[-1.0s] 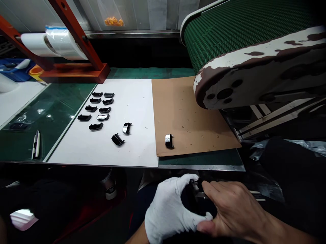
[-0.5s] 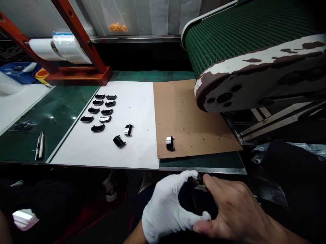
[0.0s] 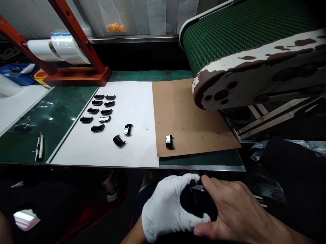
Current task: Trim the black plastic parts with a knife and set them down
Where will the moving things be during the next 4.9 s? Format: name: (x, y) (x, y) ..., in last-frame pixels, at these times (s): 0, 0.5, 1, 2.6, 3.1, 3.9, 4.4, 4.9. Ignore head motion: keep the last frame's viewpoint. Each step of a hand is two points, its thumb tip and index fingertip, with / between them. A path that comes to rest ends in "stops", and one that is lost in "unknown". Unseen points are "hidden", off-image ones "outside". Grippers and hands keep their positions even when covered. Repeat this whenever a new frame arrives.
glossy black plastic part: (192, 197) (193, 197) (192, 195) (133, 148) stops
glossy black plastic part: (170, 142) (170, 142) (170, 142) (170, 142) (168, 142) (197, 194) (207, 204) (202, 199)
beige utility knife: (202, 188) (203, 192) (203, 193) hidden hidden (227, 184) (236, 189) (221, 176)
left hand: (214, 225)/(204, 182) (213, 220)/(203, 191) (212, 219)/(200, 190) (156, 163)/(158, 140) (170, 151)/(173, 130) (209, 237)/(194, 162) outside/(214, 170) (217, 224)/(215, 181)
right hand: (196, 232)/(203, 191) (197, 233)/(205, 196) (198, 229)/(208, 200) unknown

